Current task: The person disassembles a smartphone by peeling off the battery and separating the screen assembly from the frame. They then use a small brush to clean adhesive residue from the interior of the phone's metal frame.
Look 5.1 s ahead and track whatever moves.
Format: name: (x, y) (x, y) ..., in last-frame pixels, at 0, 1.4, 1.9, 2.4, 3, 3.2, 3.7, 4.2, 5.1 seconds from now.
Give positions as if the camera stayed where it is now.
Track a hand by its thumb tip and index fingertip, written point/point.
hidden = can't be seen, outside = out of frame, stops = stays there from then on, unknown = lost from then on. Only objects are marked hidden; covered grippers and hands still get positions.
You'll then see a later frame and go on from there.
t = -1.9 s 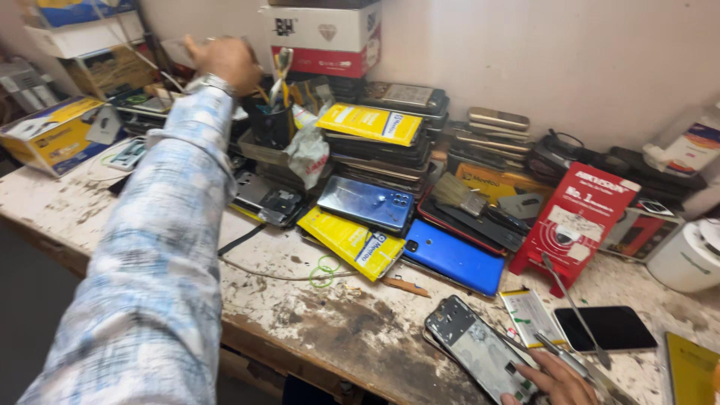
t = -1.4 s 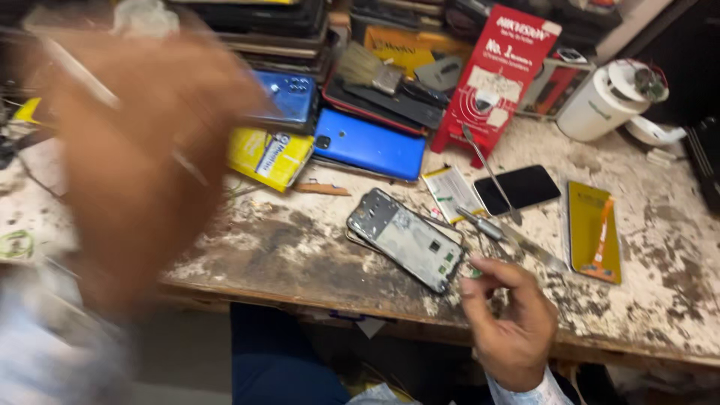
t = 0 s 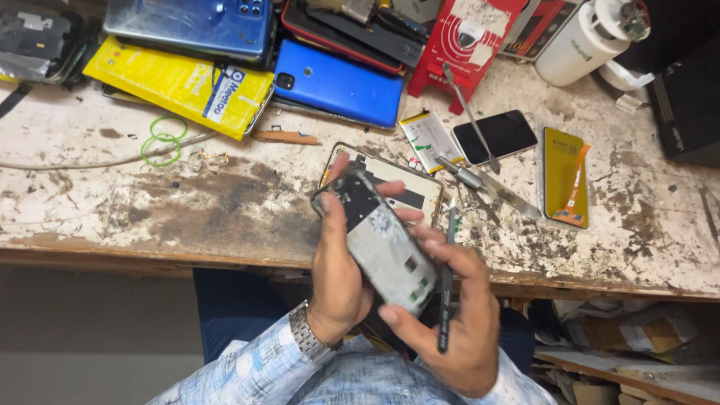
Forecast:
smartphone metal frame: (377, 242) (395, 277) (388, 278) (115, 143) outside outside hidden (385, 241) (382, 250)
black tweezers: (447, 287) (440, 167) (492, 177) (460, 197) (448, 204) (460, 197) stops
white and green toothbrush: hidden hidden hidden hidden hidden hidden hidden (451, 195) (473, 183)
left hand: (320, 200)/(348, 156) (371, 189)/(437, 188) (364, 194)/(429, 189) outside/(89, 13) outside outside unknown
right hand: (392, 307)/(437, 247) (455, 233)/(464, 213) (488, 224)/(497, 211) (461, 192)/(471, 187) (447, 202)/(468, 195) (452, 204)/(470, 195) (489, 209)/(501, 202) (462, 231)/(458, 188) (483, 213)/(454, 174)

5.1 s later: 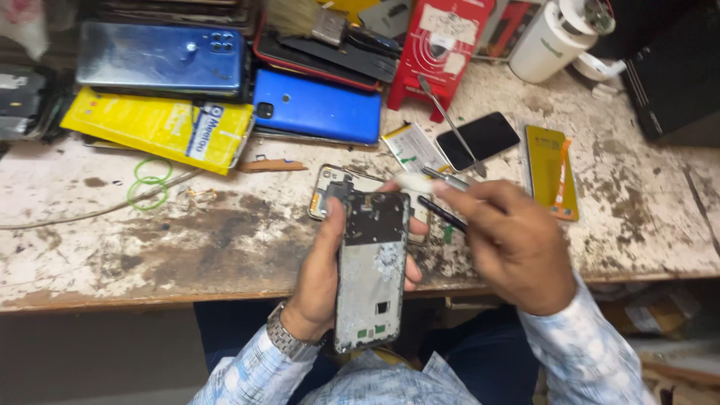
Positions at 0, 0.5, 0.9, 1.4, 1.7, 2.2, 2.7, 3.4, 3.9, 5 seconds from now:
black tweezers: (443, 214) (443, 214) (443, 214) (443, 214) (443, 214) (443, 214) (443, 214) (443, 214) hidden (469, 223)
white and green toothbrush: (456, 197) (453, 207) (452, 218) (455, 215) (451, 220) (424, 232) (419, 270) (481, 201) stops
left hand: (328, 198)/(401, 182) (326, 198)/(398, 180) (325, 197)/(395, 180) (320, 200)/(390, 181) (314, 200)/(384, 176) (315, 198)/(394, 180) (325, 192)/(393, 176) (317, 188)/(386, 170) (330, 201)/(386, 177) (349, 202)/(403, 183)
right hand: (469, 225)/(435, 190) (468, 229)/(433, 197) (472, 229)/(438, 202) (469, 232)/(432, 200) (470, 248)/(434, 219) (448, 255)/(407, 225) (448, 278)/(400, 255) (494, 221)/(484, 207) (495, 235)/(499, 229) (436, 223)/(443, 204)

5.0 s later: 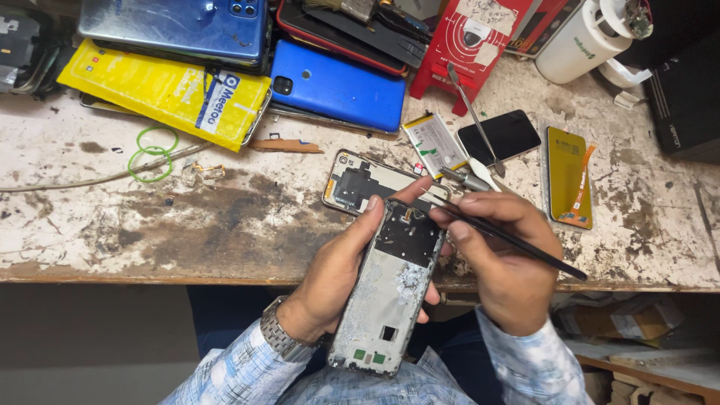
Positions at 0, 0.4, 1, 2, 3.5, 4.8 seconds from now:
black tweezers: (506, 236) (479, 263) (471, 256) (468, 262) (449, 255) (476, 246)
left hand: (370, 198)/(426, 182) (367, 196)/(429, 187) (368, 196)/(431, 195) (366, 198)/(432, 196) (359, 195)/(425, 199) (363, 196)/(431, 196)
right hand: (459, 229)/(469, 210) (437, 240)/(447, 230) (434, 240)/(443, 230) (424, 237)/(434, 231) (413, 234)/(421, 227) (430, 229)/(440, 223)

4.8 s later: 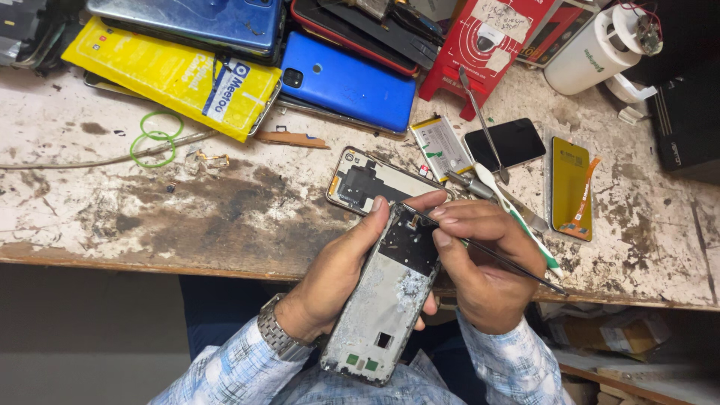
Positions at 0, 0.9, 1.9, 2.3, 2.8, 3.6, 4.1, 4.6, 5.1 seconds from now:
black tweezers: (495, 254) (504, 265) (494, 228) (493, 234) (497, 221) (496, 224) (492, 229) (496, 228) (483, 250)
left hand: (375, 197)/(442, 200) (374, 198)/(440, 196) (372, 195)/(431, 239) (369, 198)/(432, 210) (370, 197)/(425, 241) (371, 198)/(425, 244) (371, 197)/(429, 217) (372, 198)/(425, 223) (372, 200)/(436, 202)
right hand: (440, 233)/(451, 228) (455, 240)/(465, 233) (435, 219)/(439, 210) (429, 225)/(431, 216) (434, 216)/(432, 207) (436, 219)/(435, 209) (428, 224)/(428, 216) (427, 228)/(426, 219) (420, 244)/(420, 236)

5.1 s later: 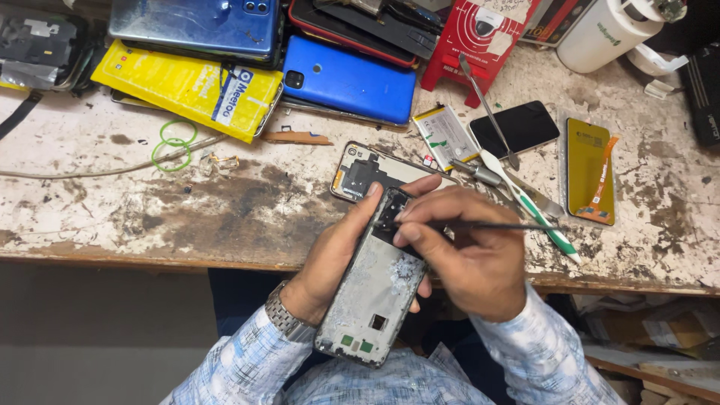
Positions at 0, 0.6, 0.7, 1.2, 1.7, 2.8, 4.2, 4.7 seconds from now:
smartphone metal frame: (375, 279) (373, 278) (376, 273) (379, 274) (380, 266) (344, 230) (323, 253) (324, 254)
black tweezers: (478, 225) (473, 234) (467, 221) (464, 236) (452, 240) (482, 261) (442, 300) (452, 298)
left hand: (369, 184)/(435, 184) (371, 181)/(440, 182) (370, 180)/(439, 181) (367, 183)/(431, 185) (373, 177)/(436, 176) (389, 252)/(394, 200) (355, 264)/(365, 240) (353, 264)/(362, 237)
right hand: (416, 223)/(415, 215) (410, 227)/(410, 219) (411, 227)/(411, 219) (405, 240)/(405, 232) (409, 241)/(407, 235) (440, 246)/(435, 219) (402, 275)/(401, 263) (402, 272)/(398, 259)

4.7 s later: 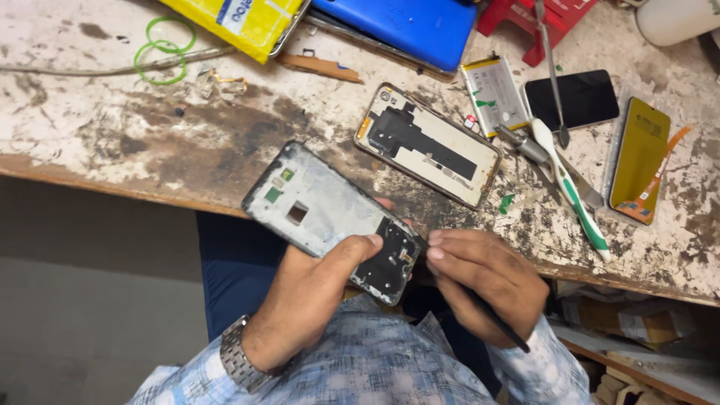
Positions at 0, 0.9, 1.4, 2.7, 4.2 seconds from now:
smartphone metal frame: (334, 223) (336, 225) (340, 226) (348, 231) (355, 239)
black tweezers: (484, 306) (465, 309) (453, 291) (458, 294) (466, 293)
left hand: (369, 242)/(383, 211) (372, 250)/(389, 224) (375, 252)/(391, 231) (377, 256)/(391, 234) (382, 263)/(395, 248)
right hand: (425, 261)/(428, 249) (415, 262)/(411, 248) (409, 255)/(405, 238) (404, 253)/(402, 233) (398, 241)/(397, 223)

